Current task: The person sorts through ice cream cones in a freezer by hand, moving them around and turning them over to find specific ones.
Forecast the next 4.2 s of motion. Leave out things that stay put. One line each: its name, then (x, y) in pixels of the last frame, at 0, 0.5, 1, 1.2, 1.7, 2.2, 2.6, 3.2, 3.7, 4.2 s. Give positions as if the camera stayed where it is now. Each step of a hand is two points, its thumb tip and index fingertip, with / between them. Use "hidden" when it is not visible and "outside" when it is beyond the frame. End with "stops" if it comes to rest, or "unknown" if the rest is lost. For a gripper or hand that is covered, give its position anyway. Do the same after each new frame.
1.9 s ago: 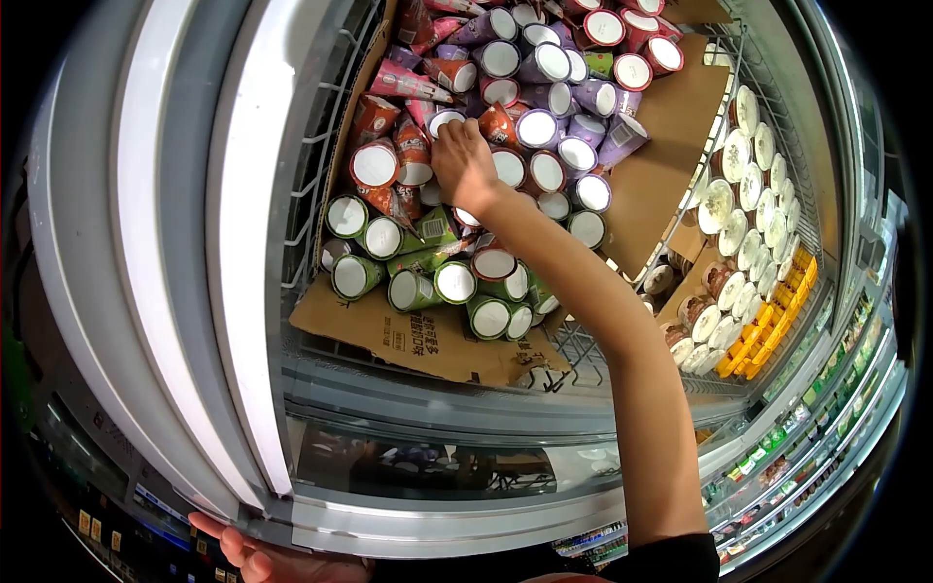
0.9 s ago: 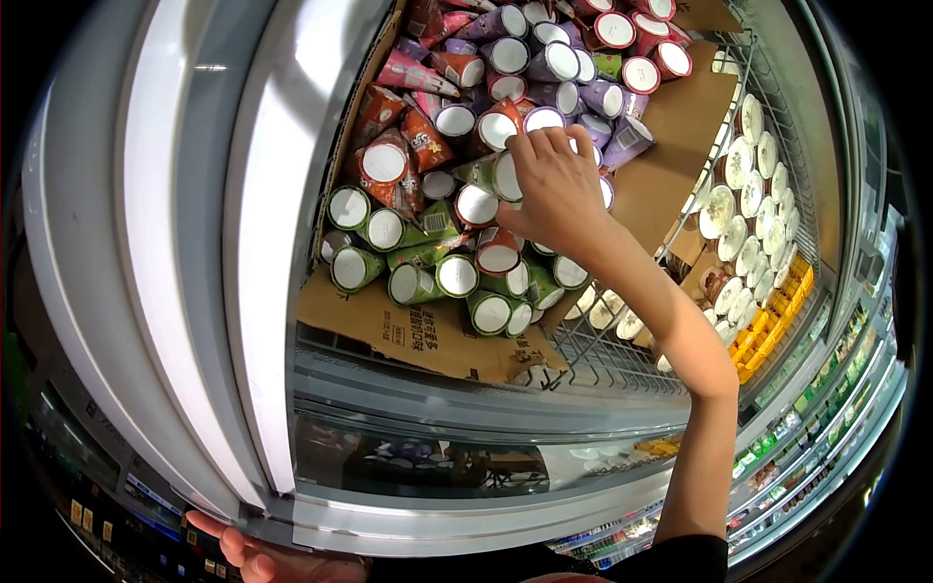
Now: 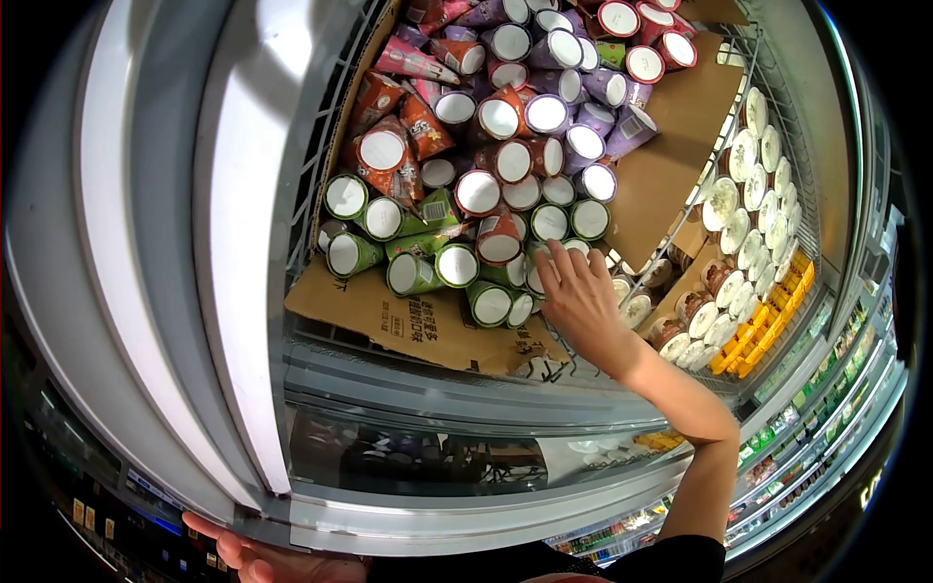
red-orange ice cream cone: (382, 153) (382, 153) (371, 157) (368, 154) (487, 149) (476, 147) (468, 147) stops
red-orange ice cream cone: (394, 185) (394, 185) (394, 185) (394, 185) (394, 185) (394, 185) (366, 163) (389, 170) (399, 184) (417, 220)
right hand: (561, 293)/(548, 252) (456, 189)/(450, 158) (383, 161)/(366, 141) (387, 164)/(378, 149) (496, 175)/(490, 117) (467, 160)/(462, 136) (384, 158)/(378, 143) (395, 180)/(408, 158) (403, 199)/(411, 176) (428, 241)/(440, 215)

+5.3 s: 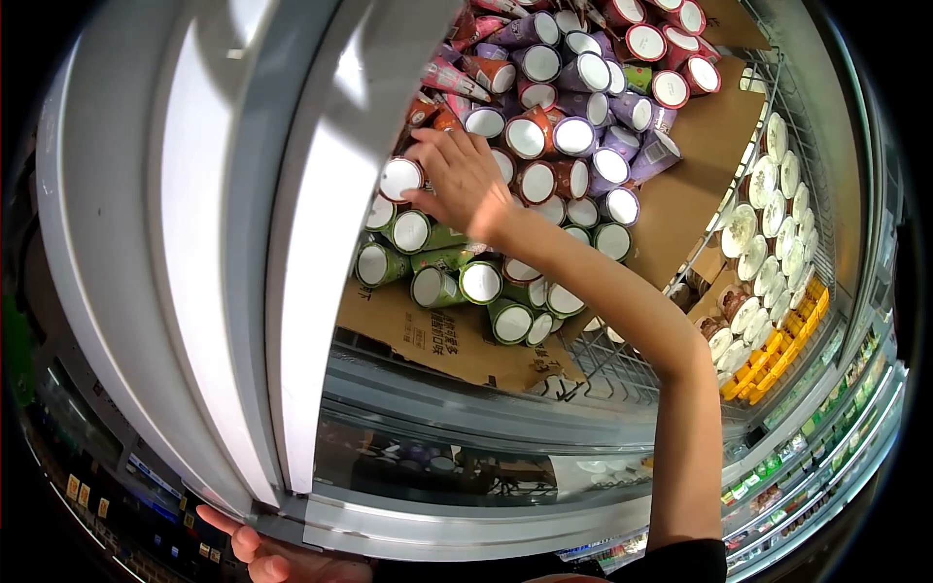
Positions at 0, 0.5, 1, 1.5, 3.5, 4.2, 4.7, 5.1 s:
pink ice cream cone: (452, 79) (452, 79) (437, 63) (465, 63) hidden outside hidden hidden
right hand: (414, 192)/(417, 154) (434, 163)/(432, 147) (430, 90)/(429, 60) (451, 100)/(455, 77) unknown

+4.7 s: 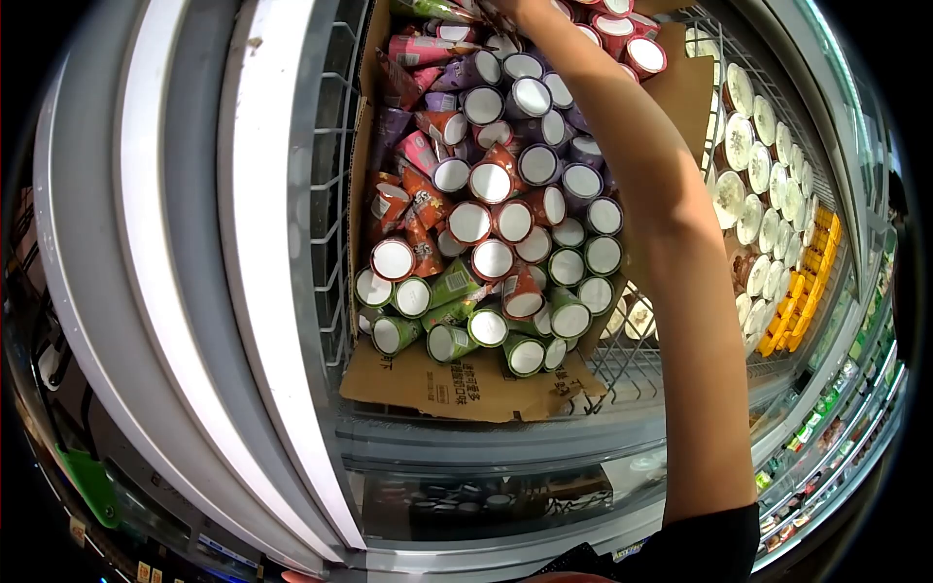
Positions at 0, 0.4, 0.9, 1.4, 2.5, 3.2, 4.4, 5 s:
red-orange ice cream cone: (398, 83) (393, 73) (412, 105) (429, 269) (417, 208) (418, 218) (436, 262) (436, 262)
right hand: outside (389, 73)/(396, 45) (428, 95)/(443, 70) (426, 227)/(428, 212) (413, 273)/(418, 243) (401, 252)/(437, 221) (496, 279)/(509, 256) (452, 116)/(445, 97)

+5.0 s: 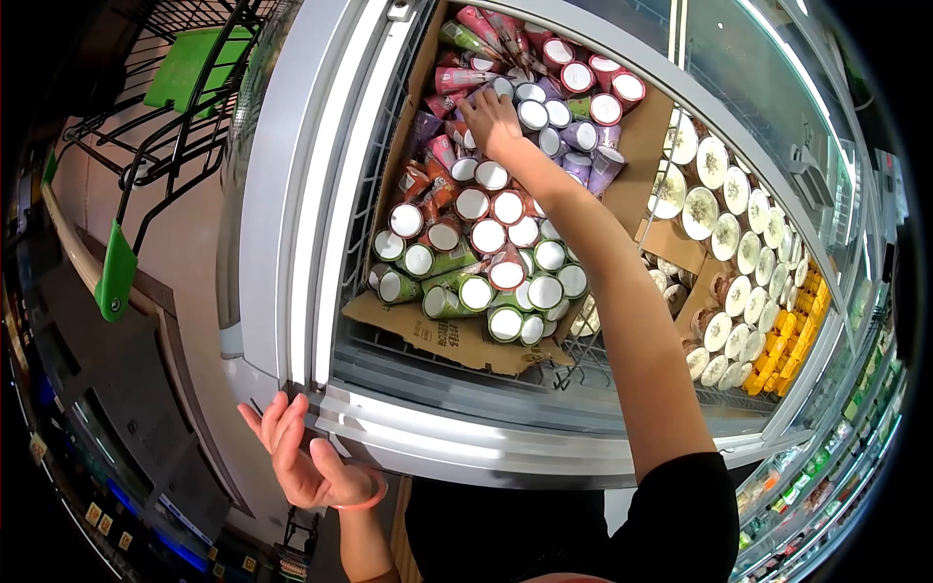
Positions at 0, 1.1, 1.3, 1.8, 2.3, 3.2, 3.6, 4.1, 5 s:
pink ice cream cone: (461, 79) (460, 64) (466, 64) (583, 38) (611, 65) (599, 73) (592, 78) stops
green ice cream cone: (466, 38) (466, 38) (466, 38) (466, 38) (466, 38) (466, 38) (466, 38) (454, 51) (441, 176)
left hand: (311, 443)/(295, 410) (323, 446)/(300, 412) (323, 441)/(301, 411) (322, 443)/(301, 412) (324, 449)/(308, 416) (326, 448)/(317, 419) stops
right hand: (470, 120)/(467, 106) (465, 69)/(464, 65) (466, 69)/(471, 58) (559, 39)/(589, 25) (598, 69)/(626, 54) (599, 90)/(612, 77) (518, 69)/(528, 54) (462, 82)/(477, 83) (436, 157)/(449, 146)

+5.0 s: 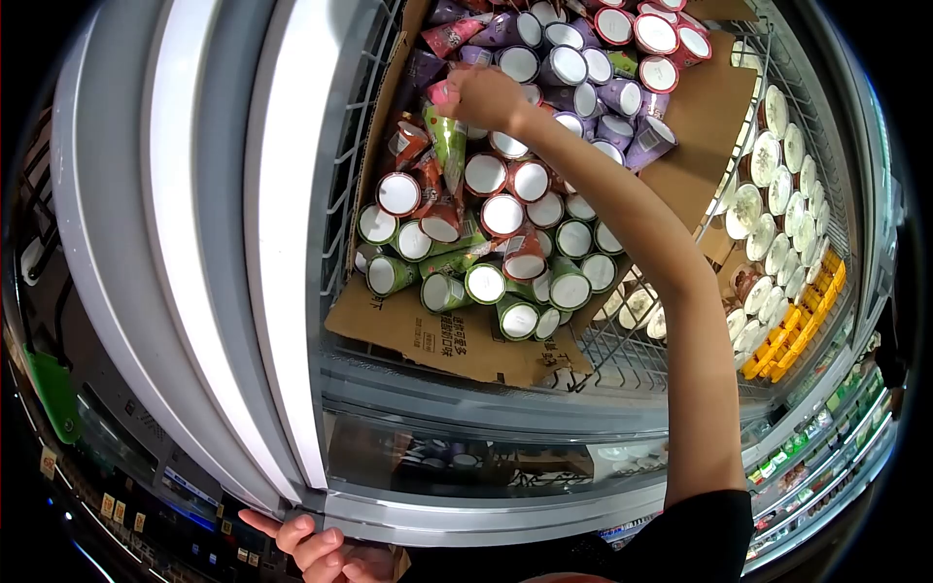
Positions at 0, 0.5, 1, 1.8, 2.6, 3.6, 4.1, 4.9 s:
green ice cream cone: (448, 143) (482, 237) (476, 243) stops
green ice cream cone: (622, 64) (622, 64) (622, 64) hidden hidden hidden (608, 53) (628, 232)
left hand: (341, 561)/(326, 545) (341, 568)/(325, 550) (340, 566)/(325, 547) (348, 575)/(336, 554) (343, 571)/(335, 562) (348, 566)/(340, 562) (348, 570)/(340, 565) (336, 571)/(326, 559)
right hand: (439, 114)/(456, 97) (504, 258)/(510, 244) (496, 241)/(493, 224) (609, 71)/(612, 70) (607, 64)/(617, 62) (585, 38)/(627, 57) (589, 50)/(627, 63) (635, 274)/(643, 217)

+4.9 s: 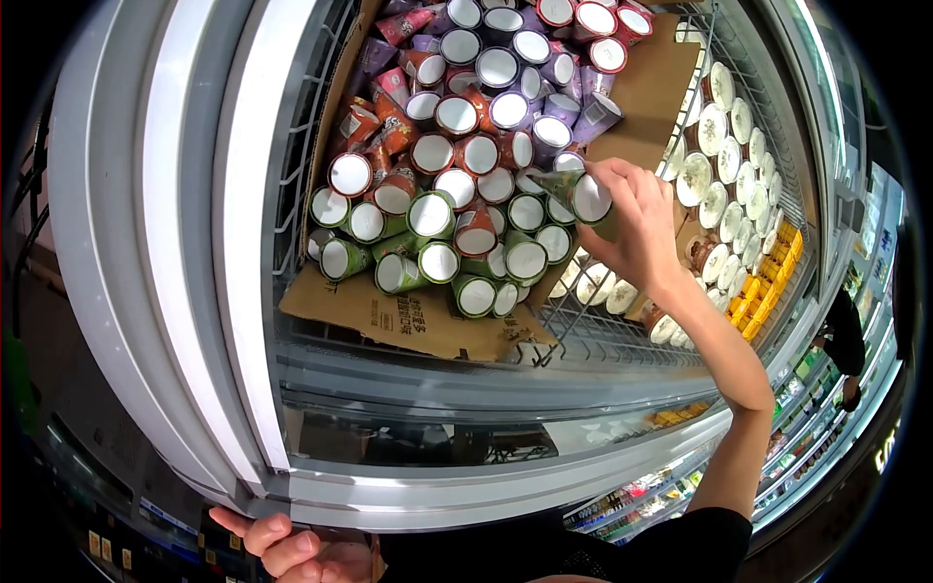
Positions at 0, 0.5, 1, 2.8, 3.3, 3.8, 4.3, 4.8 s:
green ice cream cone: (580, 194) (524, 226) (503, 246) (510, 236) stops
bright pink ice cream cone: (392, 85) (392, 85) (392, 85) (392, 85) (399, 91) (397, 90) (426, 24) outside
left hand: (312, 570)/(297, 552) (315, 568)/(294, 551) (316, 567)/(296, 550) (334, 565)/(306, 564) unknown
right hand: (592, 228)/(595, 169) (535, 252)/(518, 203) (513, 249)/(503, 232) (412, 91)/(410, 83) (403, 100)/(409, 86) (403, 107)/(405, 70) (432, 40)/outside outside

